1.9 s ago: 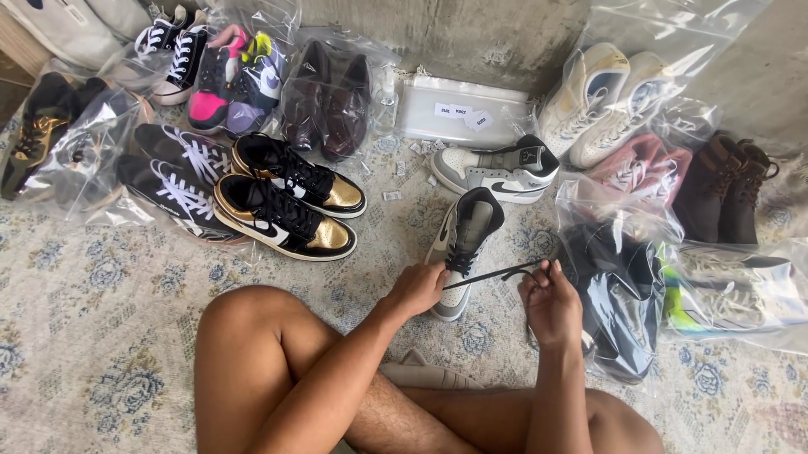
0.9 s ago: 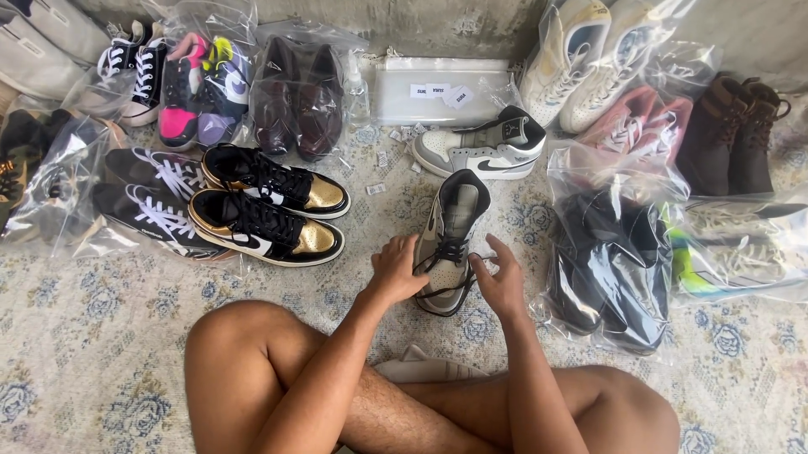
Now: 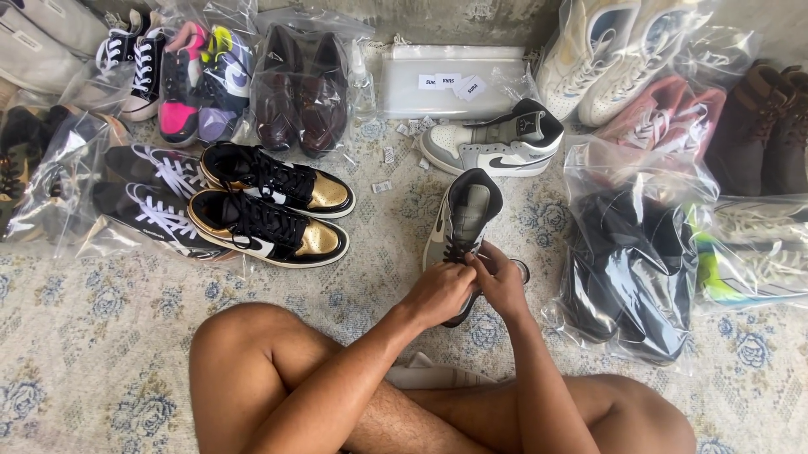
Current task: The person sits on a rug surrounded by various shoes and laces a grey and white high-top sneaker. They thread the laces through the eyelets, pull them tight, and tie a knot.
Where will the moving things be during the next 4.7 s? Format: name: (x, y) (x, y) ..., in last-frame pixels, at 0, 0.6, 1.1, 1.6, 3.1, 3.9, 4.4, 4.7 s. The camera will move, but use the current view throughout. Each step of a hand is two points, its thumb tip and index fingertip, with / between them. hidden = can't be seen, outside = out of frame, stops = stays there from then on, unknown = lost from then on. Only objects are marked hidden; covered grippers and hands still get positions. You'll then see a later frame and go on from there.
grey and white high-top sneaker: (462, 236) (461, 241) (461, 241) (459, 240) (471, 238) (474, 243) (453, 253) (443, 267)
black shoelace: (461, 257) (456, 276) (455, 277) (454, 277) (485, 259) (478, 256) (481, 273) (493, 275)
left hand: (469, 286)/(470, 281) (459, 240)/(434, 227) (453, 241)/(438, 236) (455, 241)/(439, 232) (482, 269)/(451, 227) (449, 251)/(445, 255) (482, 268)/(473, 228) (502, 293)/(503, 269)
right hand: (460, 256)/(473, 242) (467, 251)/(485, 238) (467, 245)/(478, 243) (478, 238)/(495, 228) (506, 209)/(501, 199) (503, 266)/(495, 274) (511, 263)/(502, 283) (527, 209)/(501, 238)

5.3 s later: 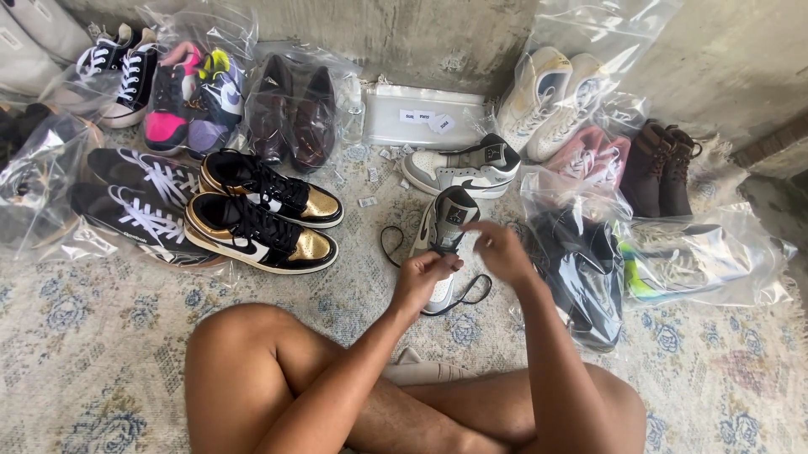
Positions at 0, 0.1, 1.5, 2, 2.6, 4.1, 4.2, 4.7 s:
black shoelace: (452, 261) (450, 258) (430, 261) (433, 263) (445, 267) (438, 254) stops
left hand: (455, 257)/(458, 263) (452, 254)/(454, 260) (421, 235)/(426, 233) (401, 229)/(405, 230) (436, 250)/(434, 247) (431, 255)/(430, 239) (429, 255)/(428, 240) (426, 249)/(432, 242)
right hand: (480, 241)/(461, 226) (463, 273)/(450, 252) (427, 287)/(430, 264) (459, 303)/(456, 304) (452, 291)/(461, 260) (451, 246)/(449, 246) (451, 247)/(448, 247) (442, 246)/(439, 244)

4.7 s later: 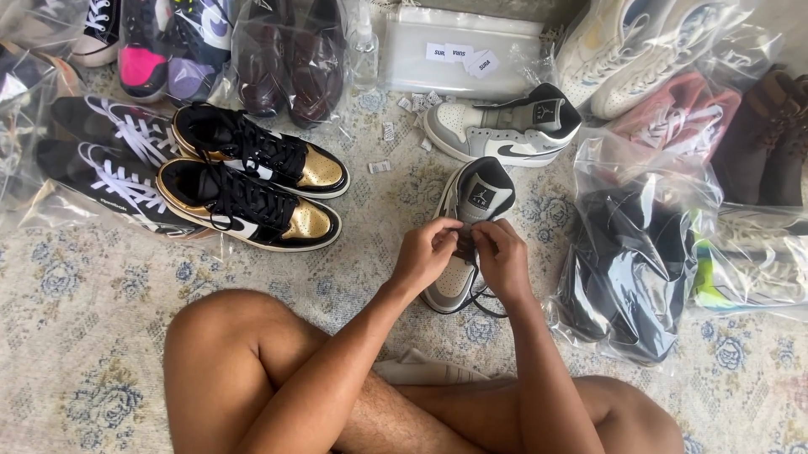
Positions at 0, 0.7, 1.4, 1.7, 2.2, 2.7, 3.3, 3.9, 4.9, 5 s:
black shoelace: (465, 245) (459, 245) (457, 246) (455, 245) (456, 241) (469, 242) (482, 242) (472, 233) (439, 225) (392, 255)
left hand: (454, 238)/(463, 228) (446, 235)/(450, 223) (447, 232)/(450, 230) (409, 213)/(411, 213) (440, 219)/(443, 205) (441, 217)/(438, 217) (444, 211)/(439, 214) (398, 190)/(403, 195) (183, 189)/(187, 187) (183, 200)/(189, 195)
right hand: (475, 233)/(472, 230) (469, 236)/(463, 233) (468, 235)/(465, 229) (471, 237)/(467, 232) (474, 240)/(473, 236) (497, 255)/(494, 261) (541, 263)/(518, 277) (528, 260)/(524, 259) (510, 226)/(503, 205) (515, 228)/(508, 211)

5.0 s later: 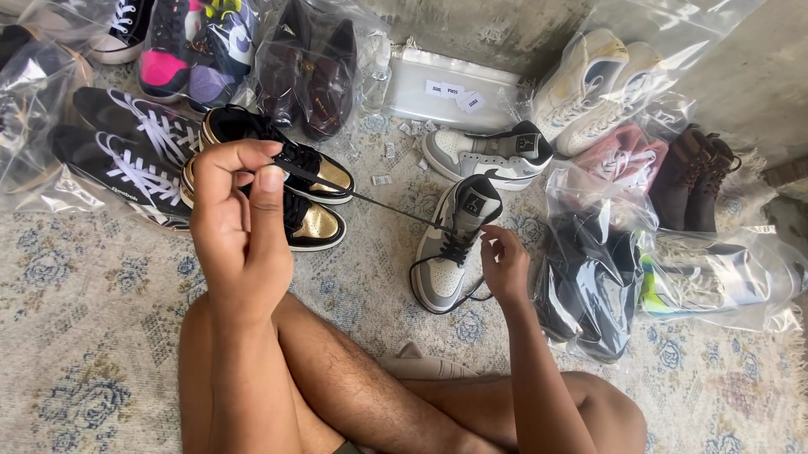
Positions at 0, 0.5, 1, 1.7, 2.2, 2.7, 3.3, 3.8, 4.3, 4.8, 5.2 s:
black shoelace: (436, 227) (434, 251) (474, 278) (484, 293) (489, 296) (480, 294) (460, 288) (456, 287) (444, 282) (447, 274) (445, 268)
left hand: (273, 170)/(275, 167) (351, 242)/(346, 233) (437, 250)/(435, 248) (459, 289)/(460, 288) (461, 290)/(464, 288) (446, 265)/(449, 254) (420, 241)/(422, 238) (420, 234)/(417, 229) (433, 237)/(427, 230) (439, 237)/(435, 229) (439, 238)/(437, 230)
right hand: (488, 244)/(483, 228) (454, 271)/(451, 260) (526, 366)/(527, 346) (544, 393)/(541, 386) (563, 398)/(561, 388) (523, 381)/(519, 372) (441, 408)/(443, 410) (424, 402)/(423, 376) (416, 376)/(408, 349) (462, 291)/(458, 278) (461, 268)/(458, 261)

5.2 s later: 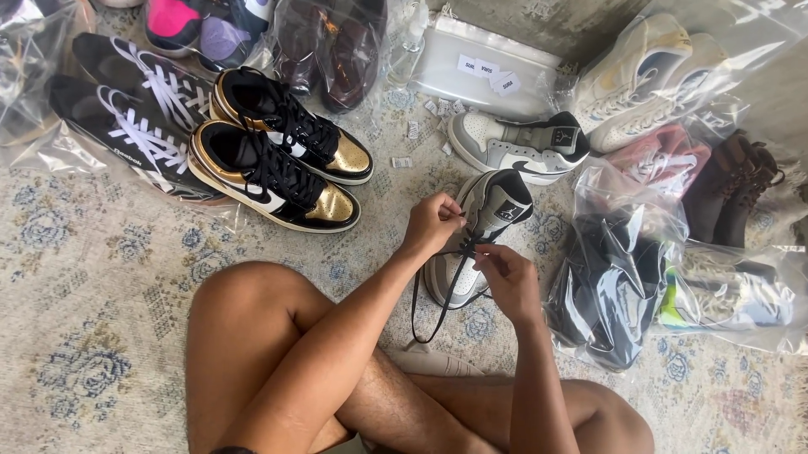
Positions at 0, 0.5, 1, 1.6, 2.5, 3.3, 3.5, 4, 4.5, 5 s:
black shoelace: (463, 255) (463, 251) (459, 250) (461, 247) (472, 245) (477, 244) (482, 244) (485, 256) (470, 249) (466, 248)
left hand: (460, 222)/(458, 214) (462, 223)/(460, 215) (462, 219)/(463, 213) (457, 228)/(447, 228) (481, 226)/(463, 217) (478, 229)/(462, 215) (475, 229)/(461, 214) (470, 229)/(459, 221) (465, 232)/(457, 228) (453, 231)/(453, 239)
right hand: (481, 258)/(478, 250) (487, 247)/(481, 228) (476, 242)/(471, 224) (480, 227)/(474, 230) (487, 230)/(483, 234) (504, 244)/(501, 247) (518, 254)/(513, 257) (531, 280)/(528, 278) (481, 255)/(492, 248) (481, 251)/(481, 252)

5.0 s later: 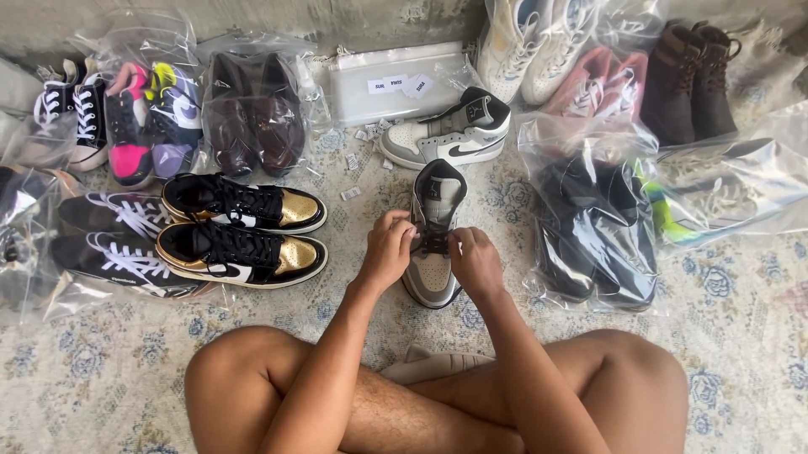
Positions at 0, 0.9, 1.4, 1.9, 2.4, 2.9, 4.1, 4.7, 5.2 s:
black shoelace: (434, 240) (441, 238) (461, 239) (477, 237) (491, 242) (475, 251) (440, 241) (452, 235) (450, 243)
left hand: (410, 230)/(416, 237) (410, 227)/(410, 236) (407, 228)/(406, 235) (406, 231)/(405, 234) (409, 230)/(409, 234) (410, 229)/(412, 227) (418, 219)/(420, 221) (408, 221)/(416, 218) (419, 228)/(427, 197)
right hand: (451, 237)/(455, 237) (478, 236)/(480, 243) (531, 262)/(534, 262) (602, 272)/(599, 270) (678, 307)/(681, 296) (600, 311)/(596, 302) (452, 222)/(456, 226) (484, 230)/(491, 233) (473, 250)/(472, 250)

